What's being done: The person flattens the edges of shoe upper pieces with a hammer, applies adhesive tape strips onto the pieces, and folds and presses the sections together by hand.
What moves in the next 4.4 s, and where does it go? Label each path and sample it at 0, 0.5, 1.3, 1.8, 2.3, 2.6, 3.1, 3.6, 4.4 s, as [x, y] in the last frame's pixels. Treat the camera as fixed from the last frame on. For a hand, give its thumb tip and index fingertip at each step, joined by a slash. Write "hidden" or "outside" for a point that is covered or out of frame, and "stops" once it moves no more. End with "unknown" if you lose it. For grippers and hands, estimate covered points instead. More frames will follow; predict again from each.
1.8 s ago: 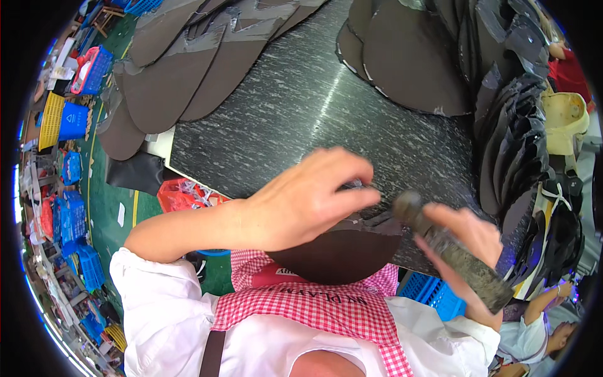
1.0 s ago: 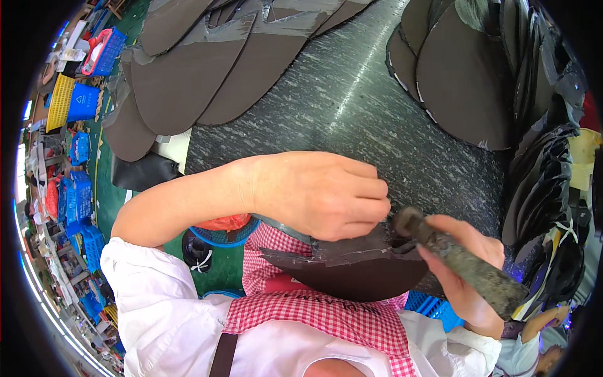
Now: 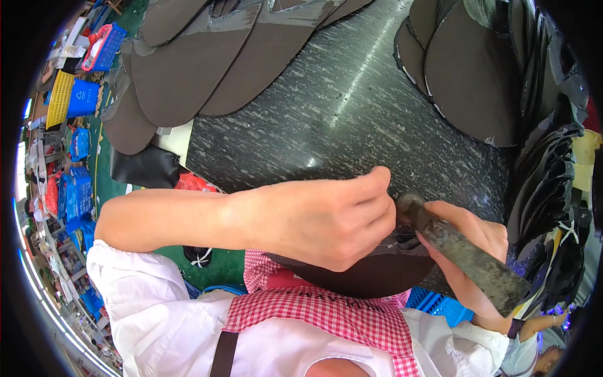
metal hammer with wooden handle: [460, 253] [451, 245] [448, 239] [443, 232] [434, 231] [484, 208] [465, 211] [460, 216] [452, 208]
dark brown shoe upper piece: [367, 262] [354, 259] [355, 258] [347, 261] [348, 262] [348, 257] [350, 255] [351, 250] [348, 261]
left hand: [350, 228]/[358, 205] [356, 216]/[373, 202] [343, 219]/[359, 200] [329, 223]/[342, 207] [319, 227]/[328, 216] [338, 212]/[351, 196] [357, 203]/[369, 193] [355, 201]/[365, 181] [338, 219]/[344, 209]
right hand: [423, 244]/[429, 212] [413, 242]/[417, 217] [416, 232]/[413, 192] [406, 231]/[395, 188] [391, 226]/[376, 186] [428, 205]/[430, 176] [426, 202]/[428, 177] [418, 210]/[420, 187] [412, 204]/[410, 176]

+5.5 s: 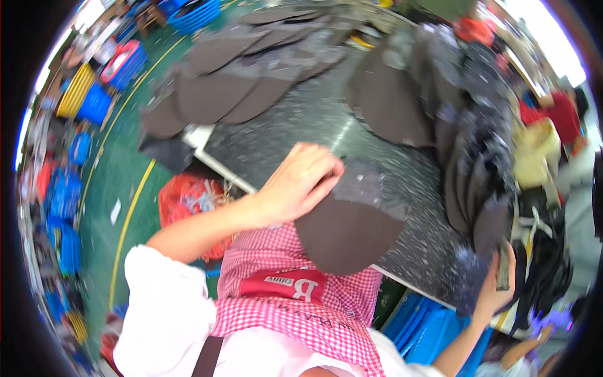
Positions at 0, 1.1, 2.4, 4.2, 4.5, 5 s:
white tape strip with tan backing: hidden [217, 233] [344, 256] [358, 172] [352, 176] [335, 177]
dark brown shoe upper piece: [351, 219] [338, 209] [338, 209] [340, 210] [342, 212] [342, 218]
left hand: [331, 179]/[335, 171] [199, 223]/[199, 213] [324, 255]/[353, 221] [356, 179]/[351, 171] [349, 181]/[344, 172] [333, 178]/[329, 166]
right hand: [497, 256]/[507, 242] [272, 267]/[262, 256] [436, 268]/[428, 262] [367, 194]/[371, 153] [371, 190]/[370, 162] [360, 186]/[359, 175]

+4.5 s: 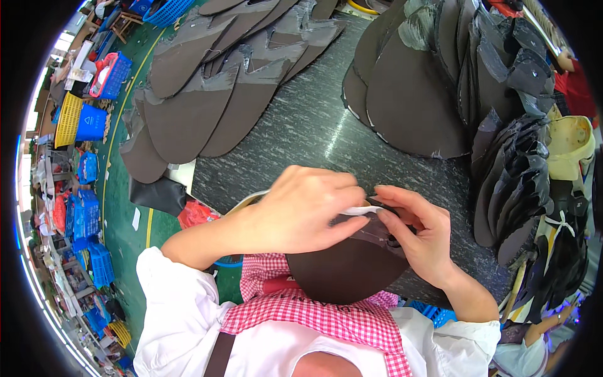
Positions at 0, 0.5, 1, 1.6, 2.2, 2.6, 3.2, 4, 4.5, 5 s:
white tape strip with tan backing: [356, 210] [334, 219] [317, 199] [289, 275] [364, 238] [393, 229] [343, 251] [361, 259] [265, 226] [406, 195]
dark brown shoe upper piece: [347, 254] [348, 262] [402, 199] stops
dark brown shoe upper piece: hidden hidden hidden [504, 236] [383, 267] [381, 272] [374, 280] [383, 283] [410, 288] [423, 273]
left hand: [352, 220]/[345, 209] [333, 219]/[325, 209] [299, 189]/[277, 195] [295, 237]/[292, 234] [380, 249]/[387, 238] [404, 237]/[406, 225] [344, 226]/[334, 219] [373, 259]/[365, 257] [274, 129]/[275, 150] [403, 223]/[406, 199]
right hand: [381, 221]/[379, 185] [366, 225]/[365, 212] [514, 211]/[543, 184] [530, 225]/[544, 208] [414, 237]/[421, 212] [416, 241]/[418, 208] [397, 253]/[402, 235] [397, 258]/[399, 243] [461, 298]/[491, 269] [520, 336]/[541, 330]

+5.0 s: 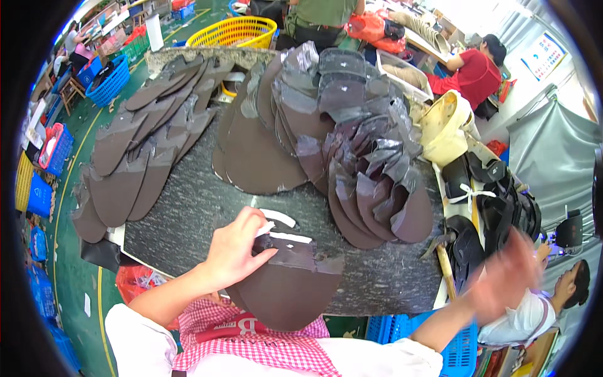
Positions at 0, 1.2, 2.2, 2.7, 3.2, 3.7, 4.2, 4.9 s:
white tape strip with tan backing: [264, 228] [246, 265] [252, 280] [149, 264] [200, 267] [264, 260] [217, 266] [206, 229]
dark brown shoe upper piece: [287, 281] [279, 226] stops
dark brown shoe upper piece: hidden [277, 310] [271, 313] [217, 239] stops
dark brown shoe upper piece: hidden hidden hidden hidden [395, 318] [241, 305] [241, 296] [235, 290]
left hand: [272, 252]/[263, 231] [256, 274]/[259, 268] [241, 275]/[236, 266] [134, 233]/[136, 239] [210, 252]/[213, 251] [259, 268]/[257, 259] [221, 276]/[211, 267] [204, 237]/[199, 236]
right hand: [471, 298]/[489, 279] [288, 276]/[286, 253] [284, 282]/[283, 271] [300, 219]/[301, 182] [427, 313]/[449, 284] [276, 275]/[257, 242] [275, 265]/[262, 237] [257, 260]/[254, 245]

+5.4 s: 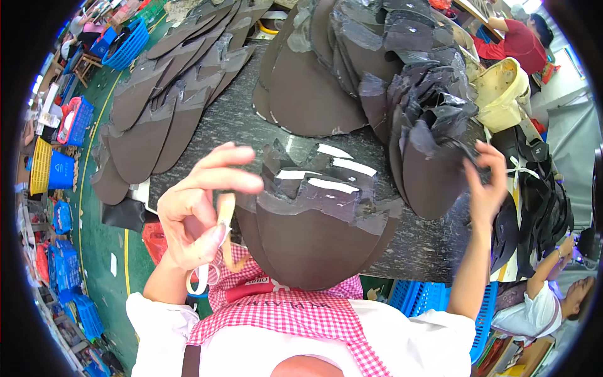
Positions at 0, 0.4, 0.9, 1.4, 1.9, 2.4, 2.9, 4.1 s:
white tape strip with tan backing: [222, 236] [261, 226] [244, 218] [271, 226] [270, 171] [231, 242] [327, 244] [306, 205]
dark brown shoe upper piece: [433, 172] [315, 257] [317, 265] [318, 262] [313, 258] [350, 189] stops
dark brown shoe upper piece: hidden hidden hidden hidden hidden [470, 187] [323, 274] [314, 272]
left hand: [224, 228]/[204, 229] [280, 231]/[283, 226] [332, 222]/[324, 213] [262, 210]/[257, 212] [278, 184]/[268, 185] [246, 220]/[249, 209] [328, 248]/[321, 243] [303, 228]/[296, 215]
right hand: [473, 164]/[485, 166] [342, 229]/[339, 199] [351, 224]/[337, 193] [331, 222]/[327, 207] [334, 228]/[330, 212] [498, 186]/[507, 181] [350, 230]/[346, 200] [334, 227]/[333, 217]

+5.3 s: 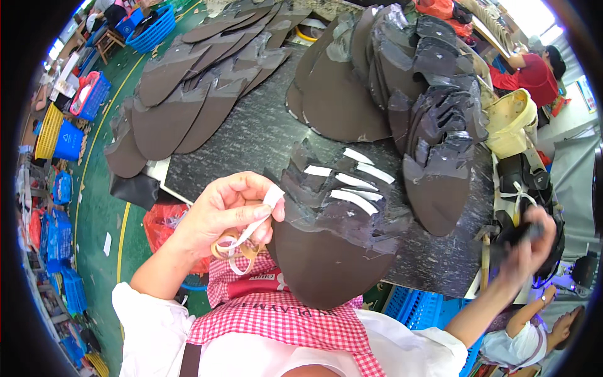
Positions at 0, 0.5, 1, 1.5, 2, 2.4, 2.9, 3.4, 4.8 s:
white tape strip with tan backing: [245, 236] [350, 228] [298, 223] [305, 208] [323, 191] [262, 228] [258, 216] [269, 179] [299, 228]
dark brown shoe upper piece: [516, 236] [325, 268] [327, 258] [319, 260] [327, 254] [342, 251] [342, 251] [342, 251] hidden
dark brown shoe upper piece: [436, 190] [436, 190] [436, 190] [436, 190] [436, 190] [428, 195] [365, 256] [337, 284] [328, 261]
dark brown shoe upper piece: hidden hidden hidden hidden hidden hidden [361, 174] [352, 185] [345, 178]
left hand: [261, 209]/[272, 201] [347, 232]/[344, 224] [295, 223]/[293, 216] [299, 208]/[292, 195] [307, 194]/[300, 189] [277, 210]/[274, 202] [275, 217]/[282, 213] [281, 190]/[288, 188] [287, 221]/[281, 212]
right hand: [506, 225]/[522, 208] [355, 241]/[352, 204] [370, 227]/[363, 197] [347, 221]/[346, 205] [343, 223]/[348, 207] [445, 167]/[459, 164] [385, 196]/[403, 186] [358, 226]/[372, 208] [341, 222]/[339, 207]

